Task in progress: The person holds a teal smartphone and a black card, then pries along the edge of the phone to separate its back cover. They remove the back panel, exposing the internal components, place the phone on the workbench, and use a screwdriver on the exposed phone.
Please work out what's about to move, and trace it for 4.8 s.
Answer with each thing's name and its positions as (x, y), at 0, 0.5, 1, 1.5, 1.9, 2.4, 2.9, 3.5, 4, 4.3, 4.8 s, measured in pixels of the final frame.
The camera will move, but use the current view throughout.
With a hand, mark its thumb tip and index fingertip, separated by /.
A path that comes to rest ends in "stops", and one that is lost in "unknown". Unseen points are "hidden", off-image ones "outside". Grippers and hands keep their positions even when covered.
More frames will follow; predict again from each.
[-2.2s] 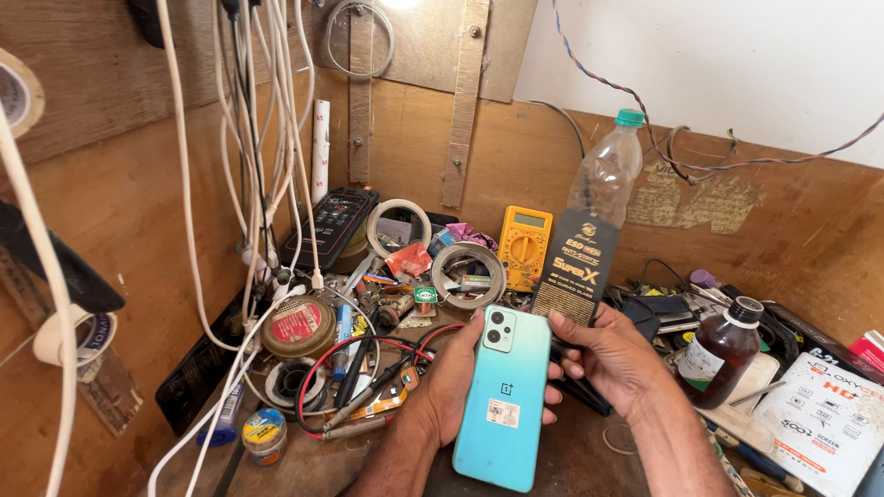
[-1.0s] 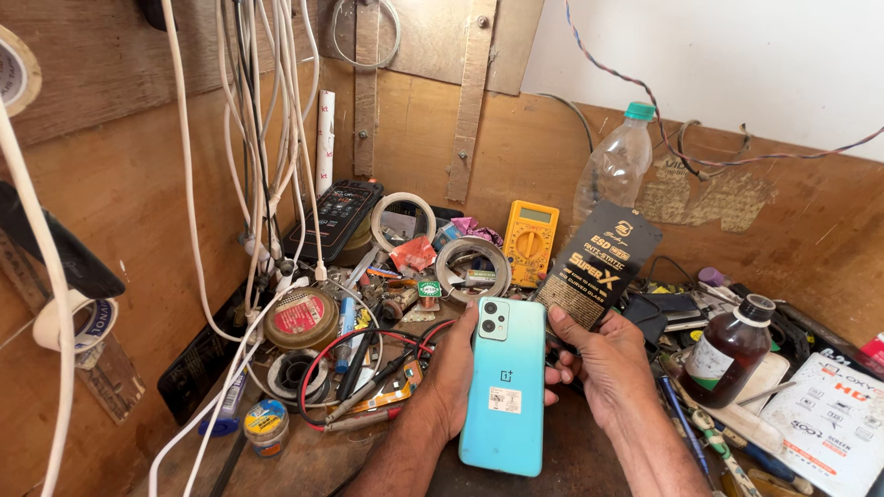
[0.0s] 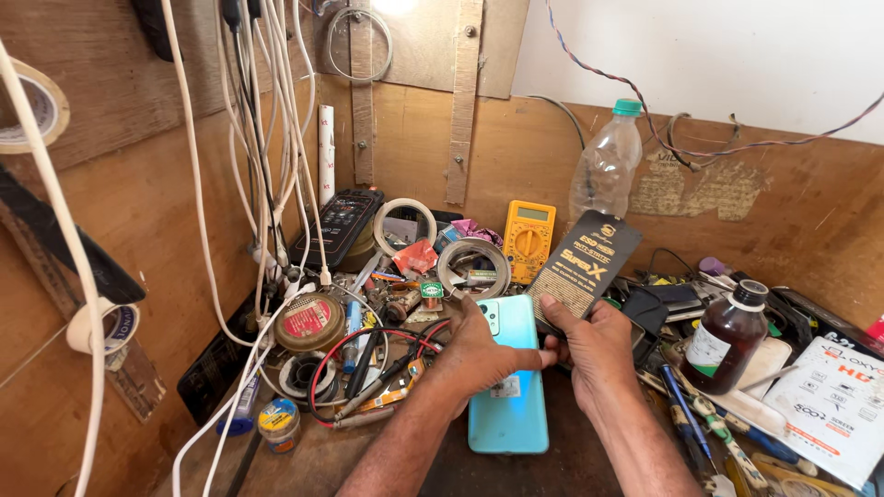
teal smartphone: (507, 374) (505, 372) (509, 379) (510, 378) (508, 378) (493, 347) (489, 347) (488, 347) (493, 358) (498, 367) (504, 354)
black card with gold lettering: (584, 266) (581, 268) (582, 278) (587, 285) (586, 275) (629, 306) (619, 318) (584, 303) (563, 300) (564, 313) (571, 300)
left hand: (546, 364)/(452, 300) (533, 368)/(463, 303) (543, 374)/(469, 301) (545, 373)/(515, 313) (546, 374)/(517, 308) (521, 328)/(435, 272) (515, 332)/(429, 281) (513, 325)/(436, 284) (490, 328)/(483, 302) (485, 324)/(489, 316) (463, 296)/(501, 309)
right hand: (547, 298)/(551, 301) (545, 296)/(547, 299) (543, 305)/(549, 311) (549, 306)/(551, 311) (549, 301)/(552, 308) (579, 364)/(573, 356) (569, 375)/(567, 366) (546, 366)/(545, 364) (534, 354)/(534, 352) (537, 356)/(537, 356) (549, 340)/(544, 342)

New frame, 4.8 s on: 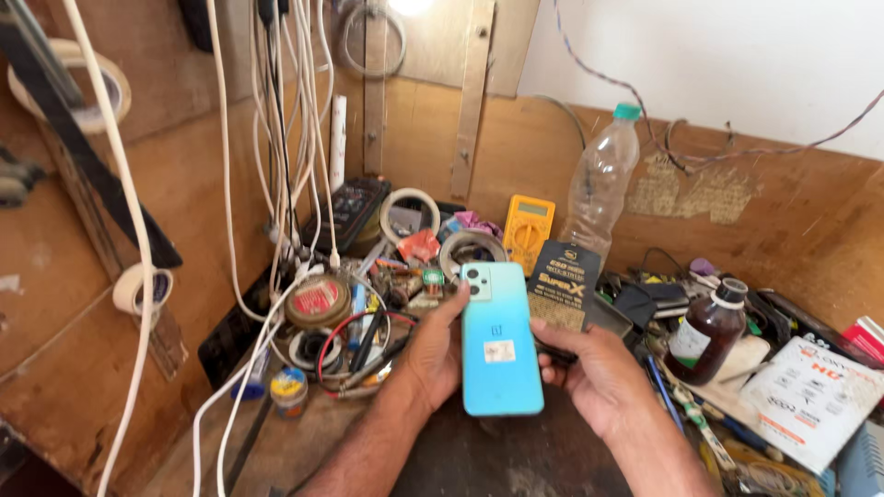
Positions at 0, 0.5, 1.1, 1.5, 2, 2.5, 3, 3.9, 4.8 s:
black card with gold lettering: (562, 289) (558, 290) (582, 296) (552, 308) stops
left hand: (463, 282)/(497, 296) (465, 282)/(514, 291) (475, 289)/(528, 308) (466, 291)/(521, 299) (460, 293)/(514, 304) (461, 296)/(516, 306) (459, 299)/(507, 303) (462, 296)/(513, 307) (512, 314)/(511, 283)
right hand: (541, 325)/(536, 327) (542, 323)/(542, 324) (579, 317)/(580, 315) (585, 317)/(620, 293) (505, 414)/(509, 384) (529, 379)/(511, 347) (520, 382)/(498, 335) (527, 370)/(510, 335) (530, 342)/(527, 316)

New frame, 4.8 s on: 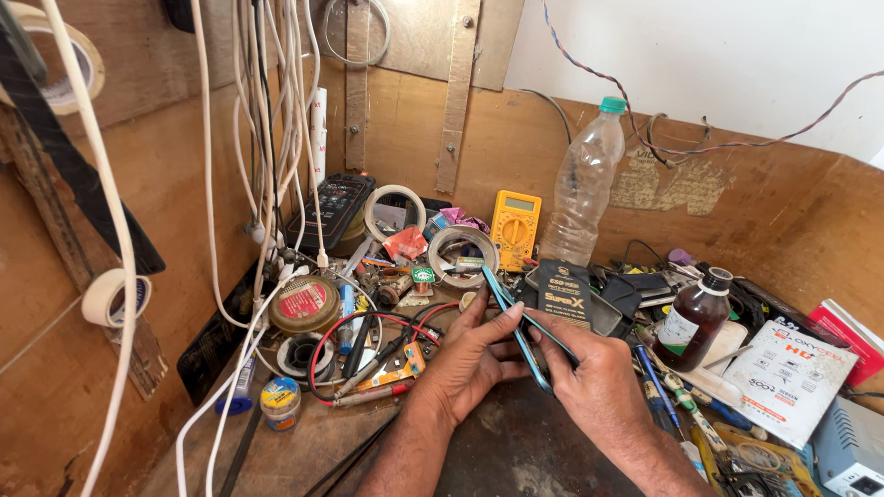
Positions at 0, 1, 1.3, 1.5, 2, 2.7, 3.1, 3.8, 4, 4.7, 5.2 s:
teal smartphone: (519, 329) (521, 331) (522, 330) (519, 328) (517, 323) (515, 320) (511, 301) (529, 323) (516, 356) (500, 366) (476, 310)
left hand: (517, 309)/(510, 278) (516, 311)/(508, 275) (517, 311)/(506, 278) (515, 311)/(505, 276) (513, 308)/(510, 275) (513, 306)/(505, 269) (515, 293)/(463, 249) (512, 331)/(413, 256) (528, 331)/(469, 255) (540, 368)/(519, 337) (494, 287)/(479, 286)
right hand: (536, 338)/(532, 311) (542, 333)/(537, 310) (542, 333)/(537, 311) (537, 337)/(537, 314) (542, 349)/(552, 317) (544, 349)/(558, 321) (569, 353)/(571, 354) (579, 331)/(565, 321) (566, 327)/(546, 323) (540, 314)/(527, 319) (599, 289)/(601, 302)

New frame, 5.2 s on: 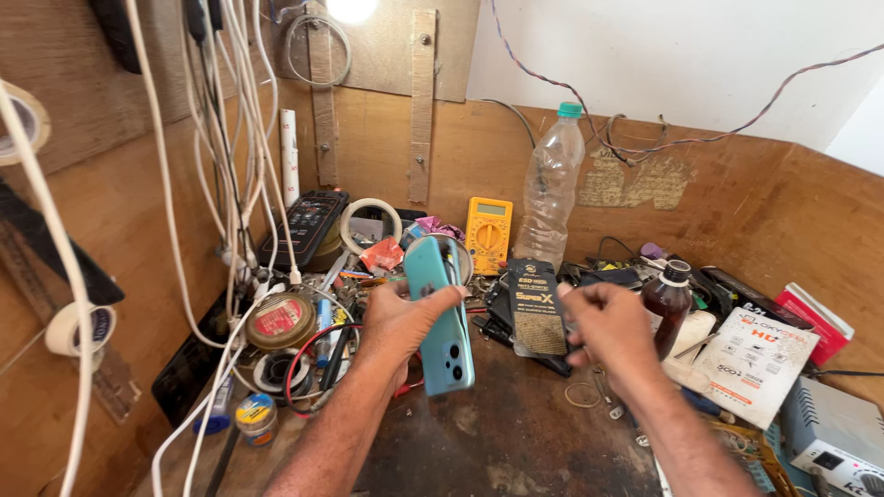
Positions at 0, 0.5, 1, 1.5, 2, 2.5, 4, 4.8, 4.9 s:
teal smartphone: (441, 316) (449, 320) (451, 319) (452, 314) (459, 314) (461, 316) (454, 310) stops
black card with gold lettering: (536, 305) (534, 297) (556, 290) (539, 275) (546, 280) (542, 280) (538, 301) (545, 290) (543, 289)
left hand: (456, 293)/(444, 293) (472, 300)/(427, 294) (472, 295)/(438, 303) (476, 293)/(447, 306) (484, 296)/(455, 306) (487, 298)/(458, 309) (481, 292)/(449, 296) stops
right hand: (558, 289)/(565, 300) (516, 334)/(562, 315) (556, 302)/(544, 312) (527, 316)/(522, 311) (511, 318)/(508, 315) (507, 323)/(502, 320) (499, 356)/(501, 352) (497, 342)/(498, 340) (496, 342)/(497, 341)

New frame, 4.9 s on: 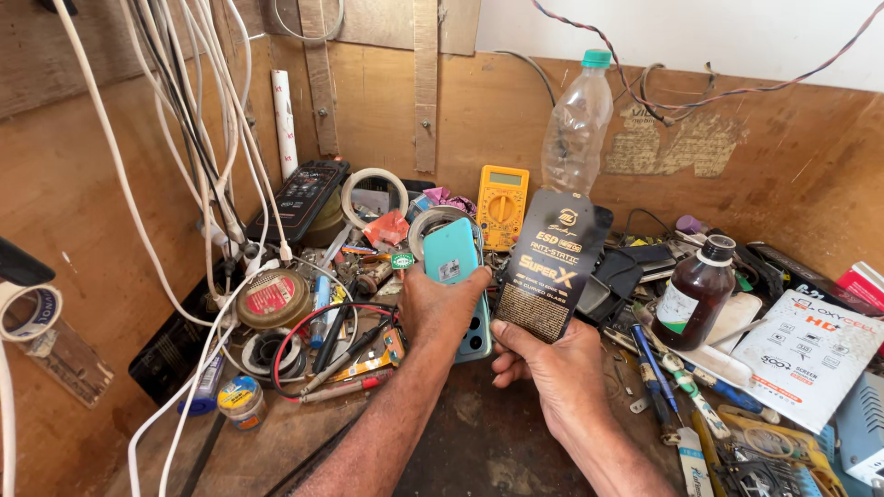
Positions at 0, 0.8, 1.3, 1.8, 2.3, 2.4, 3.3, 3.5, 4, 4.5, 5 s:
teal smartphone: (457, 290) (462, 295) (460, 297) (461, 298) (461, 296) (465, 296) (441, 297) stops
black card with gold lettering: (552, 268) (558, 274) (557, 280) (560, 291) (574, 304) (579, 301) (591, 292) stops
left hand: (486, 272)/(451, 275) (488, 275)/(460, 280) (488, 276)/(462, 279) (489, 280)/(462, 285) (489, 272)/(449, 283) (485, 261)/(466, 266) (401, 251)/(444, 257) (395, 255)/(441, 256) (394, 261)/(444, 259) stops
right hand: (499, 327)/(500, 326) (505, 330)/(506, 328) (504, 340)/(506, 340) (504, 352)/(508, 349) (514, 345)/(513, 346) (518, 341)/(519, 341) (523, 323)/(523, 319) (522, 323)/(523, 321) (521, 324)/(519, 323) stops

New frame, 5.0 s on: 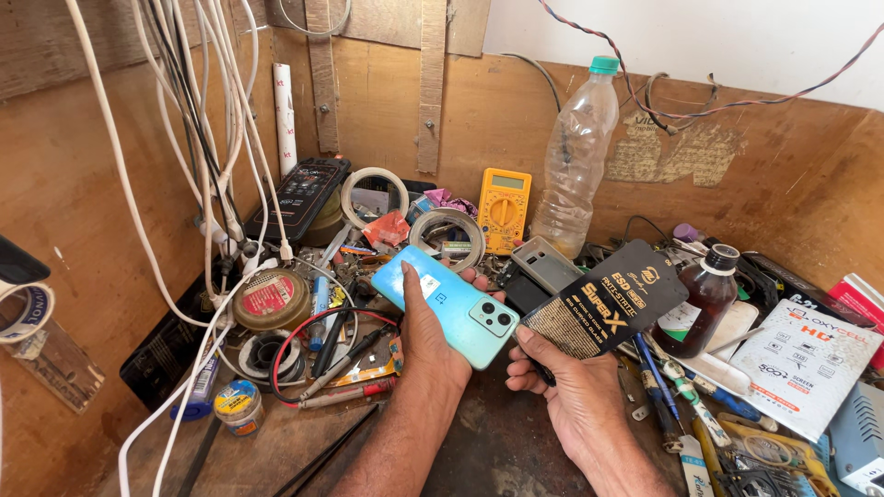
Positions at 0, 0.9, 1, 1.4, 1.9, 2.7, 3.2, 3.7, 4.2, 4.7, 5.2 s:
black card with gold lettering: (604, 302) (596, 306) (596, 307) (608, 307) (604, 307) (582, 316) (590, 312) (602, 300) (599, 298) (604, 298) (594, 308)
right hand: (526, 333)/(524, 335) (519, 339)/(517, 341) (522, 338)/(518, 338) (535, 329)/(528, 331) (524, 335)/(518, 336) (511, 345)/(505, 351) (520, 337)/(514, 339) (523, 331)/(518, 330) stops

